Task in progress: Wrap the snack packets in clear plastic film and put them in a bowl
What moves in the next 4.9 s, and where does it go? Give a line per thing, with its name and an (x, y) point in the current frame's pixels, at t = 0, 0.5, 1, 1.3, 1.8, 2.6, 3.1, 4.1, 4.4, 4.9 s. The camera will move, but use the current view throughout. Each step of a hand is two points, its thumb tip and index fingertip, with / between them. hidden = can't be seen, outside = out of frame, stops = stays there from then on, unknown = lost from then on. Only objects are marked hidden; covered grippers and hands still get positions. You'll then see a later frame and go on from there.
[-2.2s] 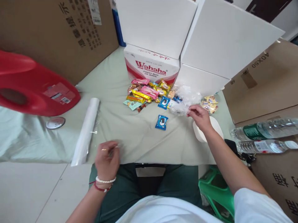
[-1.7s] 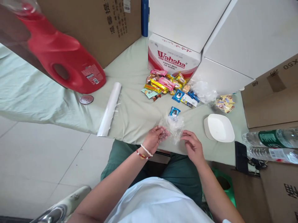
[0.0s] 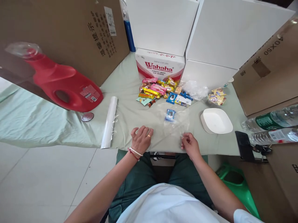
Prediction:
clear plastic film sheet: (175, 124) (195, 129) (201, 136) (166, 129) (153, 130) (150, 135) stops
left hand: (150, 134)/(152, 132) (185, 114)/(179, 113) (199, 130)/(200, 127) (152, 116)/(150, 118) (137, 132)/(142, 127) (134, 133)/(136, 122) (131, 134)/(134, 123) (137, 133)/(138, 121) stops
right hand: (181, 138)/(183, 136) (178, 141)/(180, 138) (179, 145)/(179, 137) (176, 140)/(181, 132) (172, 138)/(174, 135) (200, 144)/(198, 133) (202, 144)/(198, 134) (205, 143)/(202, 132) (202, 139)/(200, 133) (155, 92)/(160, 87)

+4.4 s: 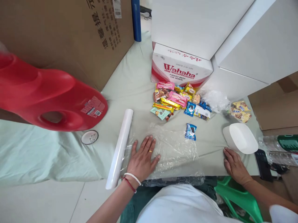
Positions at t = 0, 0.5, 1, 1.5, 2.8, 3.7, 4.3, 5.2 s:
clear plastic film sheet: (170, 153) (170, 153) (170, 153) (170, 153) (170, 153) (170, 153) (170, 153) (168, 142)
pink snack packets: (176, 96) (174, 95) (167, 76) (162, 85) (172, 153) (176, 145) (171, 147) (171, 147)
left hand: (158, 154)/(158, 139) (156, 152)/(156, 138) (153, 153)/(154, 138) (155, 152)/(155, 138) (156, 155)/(155, 141) (155, 151)/(152, 138) (151, 150)/(147, 139) (142, 149)/(137, 143)
right hand: (225, 158)/(221, 150) (175, 102)/(179, 95) (170, 85)/(173, 77) (169, 86)/(167, 82) (176, 153)/(173, 142) (180, 154)/(174, 138) (190, 184)/(185, 173) (193, 143)/(189, 141)

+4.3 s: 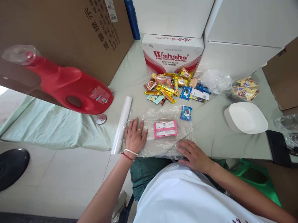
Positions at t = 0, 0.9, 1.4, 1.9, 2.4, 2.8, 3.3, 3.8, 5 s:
clear plastic film sheet: (165, 132) (162, 124) (163, 122) (161, 125) (166, 127) (166, 127) (171, 128) (171, 131) (168, 129)
left hand: (146, 130)/(144, 121) (137, 128)/(133, 123) (161, 136)/(166, 129) (162, 134)/(166, 128) (146, 131)/(149, 128) (153, 121)/(138, 118) (163, 135)/(166, 129) (166, 139)/(169, 128) (171, 132)/(167, 131)
right hand: (180, 159)/(176, 150) (184, 123)/(181, 122) (167, 114)/(168, 107) (167, 119)/(164, 119) (168, 135)/(157, 129) (166, 136)/(157, 129) (170, 138)/(162, 136) (182, 128)/(182, 128) (172, 126)/(171, 124)

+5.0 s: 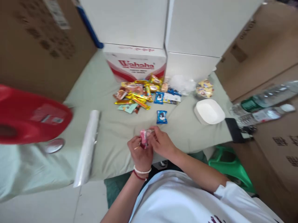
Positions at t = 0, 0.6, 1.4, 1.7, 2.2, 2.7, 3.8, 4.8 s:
clear plastic film sheet: (146, 138) (214, 114) (209, 114) stops
pink snack packets: (144, 138) (213, 114) (208, 114) stops
clear plastic film sheet: hidden hidden (179, 83) (186, 105) (165, 136) (160, 136) (157, 142) (157, 145)
left hand: (149, 141)/(144, 140) (138, 150)/(139, 146) (129, 149)/(129, 147) (131, 149)/(131, 148) (161, 135)/(159, 138) (161, 142)/(154, 141) (147, 135)/(148, 139) (149, 147)/(148, 149)
right hand: (148, 134)/(148, 132) (218, 116)/(218, 113) (181, 87)/(180, 86) (191, 107)/(193, 109) (173, 133)/(172, 135) (167, 139)/(166, 140) (171, 145)/(167, 142) (165, 127)/(166, 129)

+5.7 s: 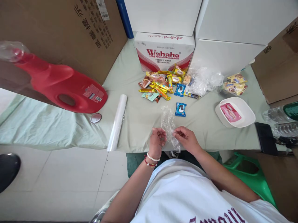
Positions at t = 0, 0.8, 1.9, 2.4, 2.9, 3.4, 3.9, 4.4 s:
clear plastic film sheet: (169, 129) (167, 129) (171, 133) (170, 131) (170, 128) (179, 134) (179, 132) (181, 132)
left hand: (156, 127)/(164, 133) (164, 131)/(163, 134) (164, 128)/(168, 129) (164, 124)/(166, 129) (165, 123)/(164, 126) (176, 121)/(175, 122) (171, 120)/(167, 124) (180, 121)/(171, 124)
right hand: (173, 134)/(174, 135) (172, 133)/(172, 135) (172, 124)/(175, 130) (176, 124)/(181, 126) (178, 120)/(181, 124) (181, 124)/(179, 124) (180, 124)/(181, 126) (186, 123)/(185, 126)

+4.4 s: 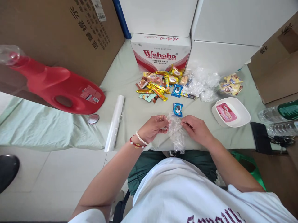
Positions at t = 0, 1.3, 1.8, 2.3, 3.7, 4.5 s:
clear plastic film sheet: (176, 132) (166, 126) (170, 123) (167, 125) (164, 128) (162, 130)
left hand: (175, 121)/(166, 125) (155, 120)/(150, 121) (163, 120)/(158, 121) (164, 124)/(159, 125) unknown
right hand: (181, 123)/(181, 126) (171, 114)/(176, 115) (172, 119)/(174, 123) (164, 122)/(169, 124) (182, 114)/(183, 119) (181, 136)/(183, 134)

